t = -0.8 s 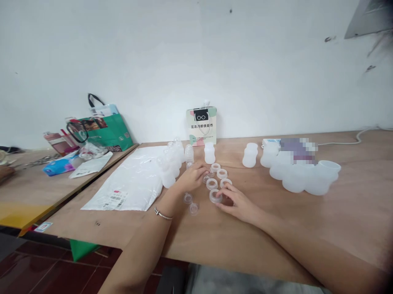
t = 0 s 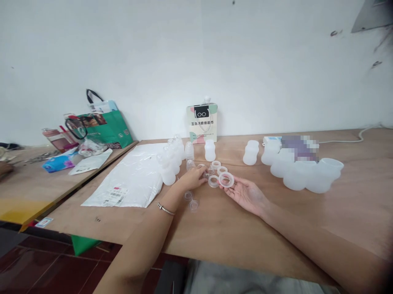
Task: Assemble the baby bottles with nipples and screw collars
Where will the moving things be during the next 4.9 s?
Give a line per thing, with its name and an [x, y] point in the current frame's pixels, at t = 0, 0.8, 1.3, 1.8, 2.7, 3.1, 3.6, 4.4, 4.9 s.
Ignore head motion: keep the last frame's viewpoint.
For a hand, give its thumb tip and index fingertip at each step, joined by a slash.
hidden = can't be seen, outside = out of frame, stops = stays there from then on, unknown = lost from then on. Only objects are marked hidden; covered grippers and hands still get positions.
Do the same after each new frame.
translucent screw collar: [226, 180] [226, 178] [225, 177] [226, 180] [226, 184] [222, 175] [223, 179] [220, 173] [209, 160]
clear silicone nipple: [205, 172] [219, 173] [221, 175] [226, 180] [226, 182] [224, 175] [225, 178] [221, 168] [204, 155]
frosted baby bottle: [251, 153] [251, 153] [251, 153] [251, 153] [251, 153] [251, 153] [251, 153] [251, 152] [234, 173]
left hand: [207, 180]/[208, 174] [225, 180]/[224, 177] [226, 188]/[226, 178] [230, 190]/[230, 169] [233, 191]/[231, 177] [226, 184]/[223, 170] [223, 188]/[225, 178] [224, 180]/[220, 169] [212, 162]/[212, 157]
right hand: [231, 177]/[224, 174] [231, 179]/[224, 171] [230, 176]/[225, 173] [226, 184]/[224, 178] [225, 183]/[224, 181] [230, 175]/[230, 177] [228, 177]/[228, 178] [242, 154]/[259, 147] [231, 180]/[237, 166]

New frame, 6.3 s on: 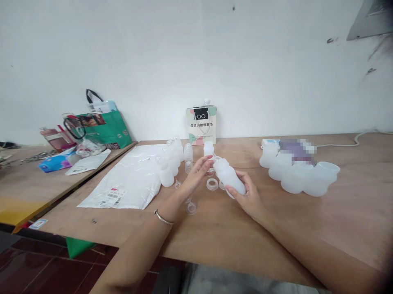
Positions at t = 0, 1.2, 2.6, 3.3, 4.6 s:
translucent screw collar: [219, 165] [219, 167] [223, 170] [219, 169] [230, 142]
clear silicone nipple: [215, 159] [216, 162] [223, 164] [217, 163] [230, 136]
frosted baby bottle: [230, 179] [230, 181] [226, 184] [227, 182] [228, 151]
clear dome bottle cap: [189, 167] [189, 167] [191, 156] [215, 163] [230, 137]
left hand: [208, 161]/[214, 157] [219, 169]/[221, 168] [195, 160]/[193, 153] [217, 170]/[217, 155] [203, 162]/[206, 158]
right hand: [227, 186]/[231, 174] [226, 187]/[229, 175] [222, 191]/[224, 176] [223, 189]/[223, 171] [224, 152]/[232, 146]

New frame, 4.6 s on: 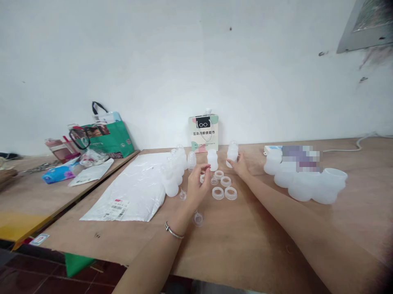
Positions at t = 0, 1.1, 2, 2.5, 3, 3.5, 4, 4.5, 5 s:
translucent screw collar: [231, 194] [233, 193] [231, 184] [233, 182] [228, 185] [236, 188] [236, 183] stops
clear silicone nipple: hidden [212, 180] [220, 180] [224, 179] [224, 183] [232, 187] [230, 181] [228, 181] [227, 183]
left hand: [209, 171]/[211, 167] [217, 182]/[217, 176] [226, 185]/[225, 180] [225, 185]/[225, 175] [233, 195]/[225, 180] [231, 188]/[231, 182] [229, 184]/[226, 182] [230, 184]/[227, 184] [228, 183]/[224, 184]
right hand: [228, 159]/[235, 153] [230, 195]/[229, 187] [234, 180]/[230, 180] [236, 179]/[233, 179] [230, 186]/[228, 184] [228, 191]/[226, 184] [230, 187]/[234, 178] [229, 190]/[233, 172] [229, 192]/[229, 178]

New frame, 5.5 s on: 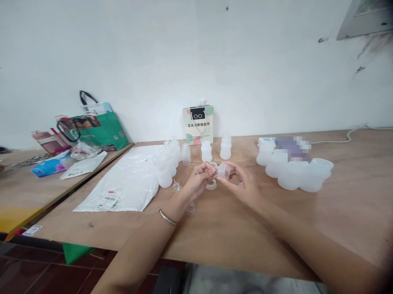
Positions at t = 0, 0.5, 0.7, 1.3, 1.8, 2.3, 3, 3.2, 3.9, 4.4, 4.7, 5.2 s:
translucent screw collar: [223, 171] [225, 172] [223, 173] [206, 163] [199, 161] [210, 164] [210, 167] [212, 164] [216, 163] [215, 164] [212, 166] [213, 167]
clear silicone nipple: [219, 171] [221, 172] [222, 173] [206, 164] [199, 161] [202, 163] [206, 165] [208, 159] [213, 155] [212, 156] [208, 158] [210, 159]
frosted baby bottle: [206, 152] [206, 152] [206, 152] [206, 152] [209, 150] [221, 175] [222, 176] [223, 176] [223, 179] [223, 180] [220, 185] [218, 185]
left hand: [217, 171]/[211, 174] [217, 174]/[215, 173] [216, 168]/[220, 169] [200, 161]/[208, 161] [194, 157]/[200, 156] [208, 164]/[210, 158] [212, 169]/[212, 164] [213, 168]/[210, 155] [203, 160]/[205, 158] [208, 163]/[209, 161] [211, 166]/[215, 167] [213, 167]/[216, 167]
right hand: [219, 178]/[221, 166] [221, 178]/[225, 167] [220, 179]/[222, 168] [208, 154]/[213, 146] [205, 154]/[212, 145] [217, 182]/[219, 167] [221, 181]/[219, 167] [217, 179]/[219, 167] [218, 179]/[221, 166] [217, 180]/[221, 167] [217, 180]/[218, 173] [213, 188]/[219, 182]

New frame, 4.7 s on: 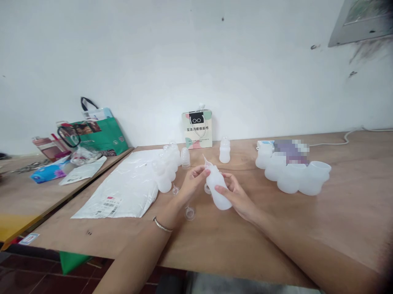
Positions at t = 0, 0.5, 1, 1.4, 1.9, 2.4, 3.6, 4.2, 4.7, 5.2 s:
translucent screw collar: [211, 170] [212, 171] [213, 170] [216, 165] [215, 165] [213, 164] [213, 161] [211, 141] [211, 145] [211, 145]
clear silicone nipple: [207, 163] [209, 164] [210, 164] [214, 159] [213, 158] [211, 158] [210, 155] [211, 135] [211, 139] [211, 139]
frosted baby bottle: [219, 189] [217, 190] [217, 189] [219, 183] [220, 182] [219, 182] [223, 176] [212, 152] stops
clear dome bottle cap: [185, 155] [185, 155] [185, 155] [187, 144] [191, 140] [210, 157] [210, 155] [210, 135] [211, 140] [211, 140]
clear silicone nipple: [190, 213] [190, 213] [190, 213] [190, 213] [190, 213] [190, 213] [190, 213] [190, 213] [190, 213] [198, 199]
left hand: [210, 170]/[214, 171] [212, 172]/[215, 171] [210, 172]/[216, 169] [192, 151]/[190, 142] [199, 140]/[194, 134] [214, 159]/[214, 150] [220, 169]/[213, 148] [216, 145]/[206, 130] [213, 140]/[206, 131] [194, 211]/[194, 212]
right hand: [217, 184]/[218, 177] [213, 193]/[218, 186] [214, 192]/[213, 181] [216, 187]/[218, 177] [215, 187]/[217, 177] [216, 187]/[214, 174] [218, 183]/[219, 167] [235, 169]/[236, 164] [227, 177]/[226, 172] [209, 195]/[207, 189]

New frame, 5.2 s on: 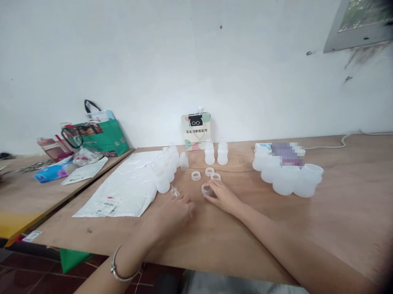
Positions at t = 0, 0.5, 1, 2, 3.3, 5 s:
translucent screw collar: [207, 189] [215, 177] [216, 179] [217, 179] [213, 182] [213, 180]
clear silicone nipple: [195, 199] [203, 185] [212, 170] [216, 179] [213, 182] [213, 176]
left hand: [190, 210]/[191, 212] [187, 204]/[195, 203] [210, 174]/[213, 169] [218, 187]/[217, 177] [219, 189]/[215, 177] [217, 185]/[217, 175]
right hand: [206, 195]/[204, 190] [221, 175]/[214, 174] [220, 180]/[217, 174] [217, 184]/[215, 177] [216, 184]/[215, 182] unknown

